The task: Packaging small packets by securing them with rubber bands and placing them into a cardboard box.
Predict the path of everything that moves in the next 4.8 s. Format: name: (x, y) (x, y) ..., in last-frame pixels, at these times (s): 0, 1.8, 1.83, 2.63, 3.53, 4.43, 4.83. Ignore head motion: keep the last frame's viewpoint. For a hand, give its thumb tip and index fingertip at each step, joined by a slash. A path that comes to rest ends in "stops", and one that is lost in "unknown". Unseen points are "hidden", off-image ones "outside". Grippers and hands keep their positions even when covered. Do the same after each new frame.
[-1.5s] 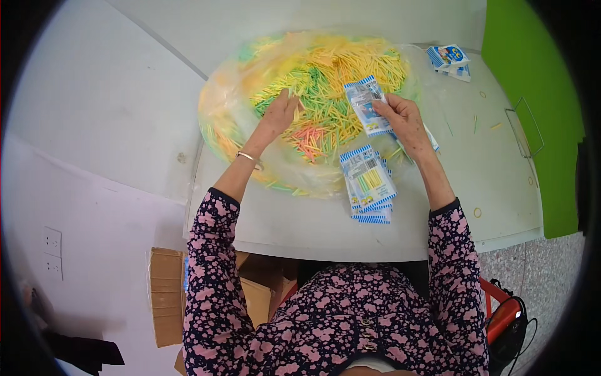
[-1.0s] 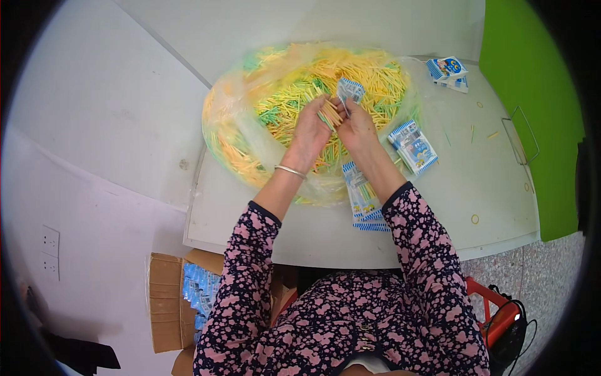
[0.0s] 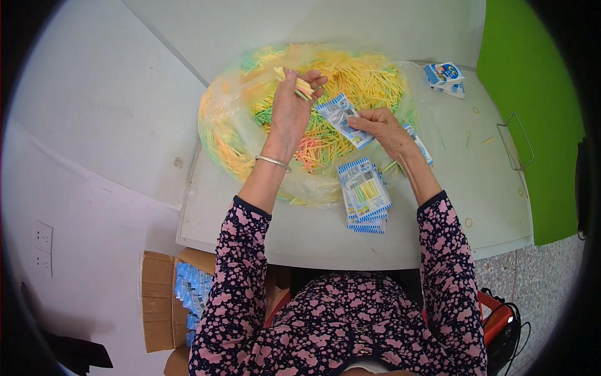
blue-and-white striped packet: (346, 120) (345, 120) (346, 120) (370, 184) (363, 188) stops
blue-and-white striped packet: hidden hidden hidden hidden (385, 130) (404, 121) (384, 127)
bunch of colorful sticks: (297, 85) (343, 125) (343, 126) (363, 192) stops
left hand: (289, 69)/(305, 75) (344, 108)/(341, 91) (345, 109)/(342, 92) (357, 176)/(356, 161) (378, 124)/(379, 123) (368, 111)/(362, 111) (376, 115)/(374, 113)
right hand: (352, 119)/(349, 126) (345, 125)/(339, 126) (345, 125)/(340, 126) (410, 144)/(417, 137) (391, 134)/(389, 133) (410, 123)/(411, 125) (388, 127)/(388, 128)

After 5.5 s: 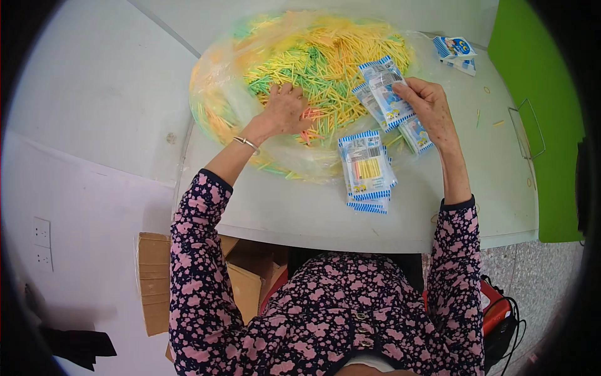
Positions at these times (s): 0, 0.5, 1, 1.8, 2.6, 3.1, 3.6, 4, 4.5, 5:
blue-and-white striped packet: (387, 88) (390, 90) (389, 92) (384, 93) (328, 60) (335, 59) (348, 80) (346, 93) (344, 99) (345, 101)
bunch of colorful sticks: hidden hidden hidden hidden (307, 80) (311, 76) (291, 65) (298, 54) (302, 58) (311, 68)
left hand: (309, 122)/(301, 107) (303, 122)/(295, 109) (291, 122)/(281, 111) (290, 107)/(288, 101) (294, 61)/(302, 61) (310, 64)/(315, 63) (282, 48)/(291, 50) (289, 34)/(305, 40) (292, 36)/(316, 48) (311, 54)/(329, 63)
right hand: (396, 87)/(398, 100) (400, 89)/(398, 100) (397, 90)/(395, 101) (391, 90)/(390, 102) (333, 63)/(326, 63) (336, 59)/(327, 59) (354, 76)/(352, 83) (353, 89)/(353, 100) (352, 95)/(349, 102) (353, 98)/(349, 104)

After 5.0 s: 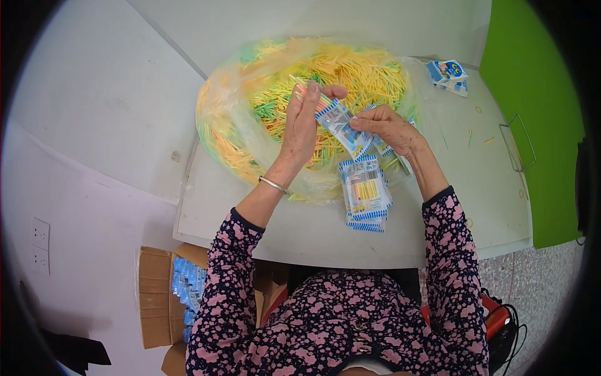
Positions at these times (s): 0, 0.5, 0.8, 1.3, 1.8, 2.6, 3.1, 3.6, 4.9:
blue-and-white striped packet: (345, 128) (342, 121) (343, 115) (347, 126) (365, 142) (361, 181) (361, 184) (359, 212) (205, 317)
stack of filled blue-and-white packets: (365, 196) (365, 196) (365, 196) (365, 196) (365, 196) (365, 196) (363, 197) (360, 200) (201, 316)
bunch of colorful sticks: (315, 98) (319, 97) (341, 118) (351, 134) (365, 149) (363, 184) (361, 189) (360, 223) hidden
left hand: (315, 84)/(330, 92) (289, 70)/(307, 66) (323, 92)/(326, 93) (342, 114)/(340, 96) (364, 134)/(371, 111) (346, 190)/(339, 170) (359, 195)/(349, 183) (366, 226)/(354, 187) (210, 313)/(198, 308)
right hand: (352, 125)/(348, 130) (350, 119)/(343, 124) (349, 115)/(341, 117) (350, 125)/(347, 125) (363, 147)/(372, 157) (378, 181)/(398, 191) (368, 191)/(381, 188) (371, 215)/(387, 178) (407, 188)/(416, 158)

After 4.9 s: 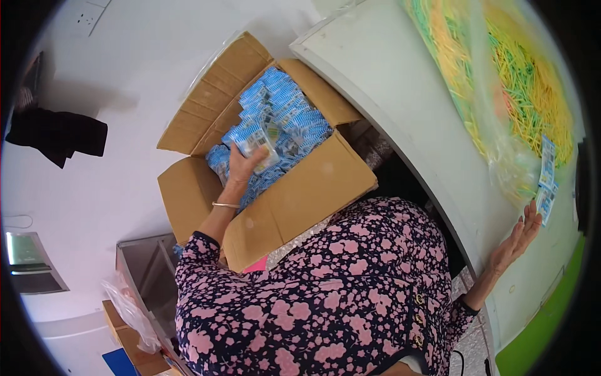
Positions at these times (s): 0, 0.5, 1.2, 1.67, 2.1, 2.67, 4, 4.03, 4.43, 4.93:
blue-and-white striped packet: (547, 162) (547, 162) (547, 163) (558, 189) (531, 197) (525, 193) (551, 195) (551, 194) (550, 194) (557, 182)
stack of filled blue-and-white packets: (252, 143) (273, 114) hidden hidden hidden hidden hidden hidden hidden hidden
left hand: (267, 147)/(254, 133) (283, 143)/(250, 121) (320, 87)/(302, 40) (531, 153)/(544, 135) (519, 166)/(522, 164) (517, 146)/(516, 143) (461, 89)/(467, 75) (460, 89)/(467, 75) (472, 84)/(478, 73) (509, 55)/(506, 59)
right hand: (523, 224)/(539, 213) (534, 235)/(551, 232) (540, 162)/(546, 169) (543, 185)/(543, 182) (517, 191)/(518, 190) (516, 191)/(512, 192) (539, 196)/(530, 199) (538, 195)/(530, 200) (538, 193)/(529, 196) (542, 180)/(535, 178)

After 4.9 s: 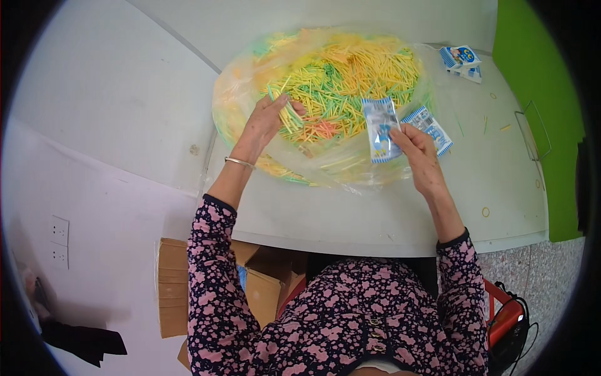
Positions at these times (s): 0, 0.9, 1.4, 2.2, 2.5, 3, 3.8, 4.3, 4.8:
blue-and-white striped packet: (382, 130) (352, 93) (370, 115) (370, 143) (368, 151) (372, 156) (371, 160) (366, 144) (374, 158)
bunch of colorful sticks: (287, 112) (326, 109) (315, 96) (317, 101) (329, 102) (343, 114) (350, 126) (366, 152) (372, 165)
left hand: (289, 97)/(294, 100) (332, 94)/(337, 91) (320, 91)/(331, 96) (317, 82)/(328, 92) (323, 78)/(336, 89) (343, 91)/(366, 110) (356, 111)/(366, 120) (364, 127)/(361, 108) (377, 150)/(376, 132)
right hand: (393, 135)/(388, 143) (359, 95)/(351, 88) (377, 116)/(372, 118) (378, 142)/(376, 147) (379, 149)/(375, 156) (381, 153)/(373, 156) (380, 159)/(373, 160) (379, 150)/(371, 150) (379, 164)/(374, 163)

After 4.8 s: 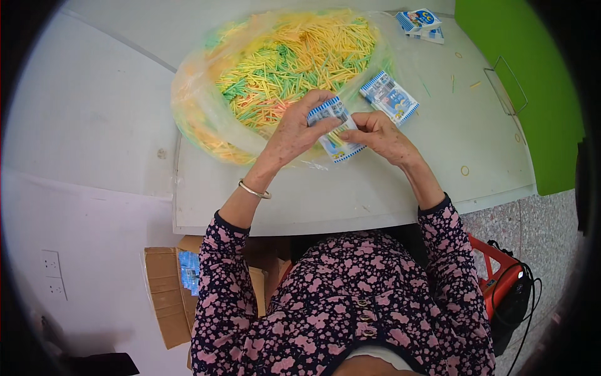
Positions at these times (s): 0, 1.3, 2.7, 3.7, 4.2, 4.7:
blue-and-white striped packet: (336, 130) (341, 146) stops
blue-and-white striped packet: (390, 98) (361, 108) (352, 112) (341, 117) stops
bunch of colorful sticks: (336, 137) (344, 149) stops
bunch of colorful sticks: hidden hidden hidden (259, 96) (256, 81) (281, 76)
left hand: (338, 121)/(335, 104) (355, 103)/(353, 101) (253, 121)/(253, 114) (256, 81)/(264, 84) (263, 86)/(262, 94) (278, 63)/(291, 69)
right hand: (343, 135)/(338, 135) (367, 108)/(367, 104) (361, 111)/(361, 115) (350, 116)/(347, 120) (348, 118)/(350, 126) (348, 121)/(343, 124)

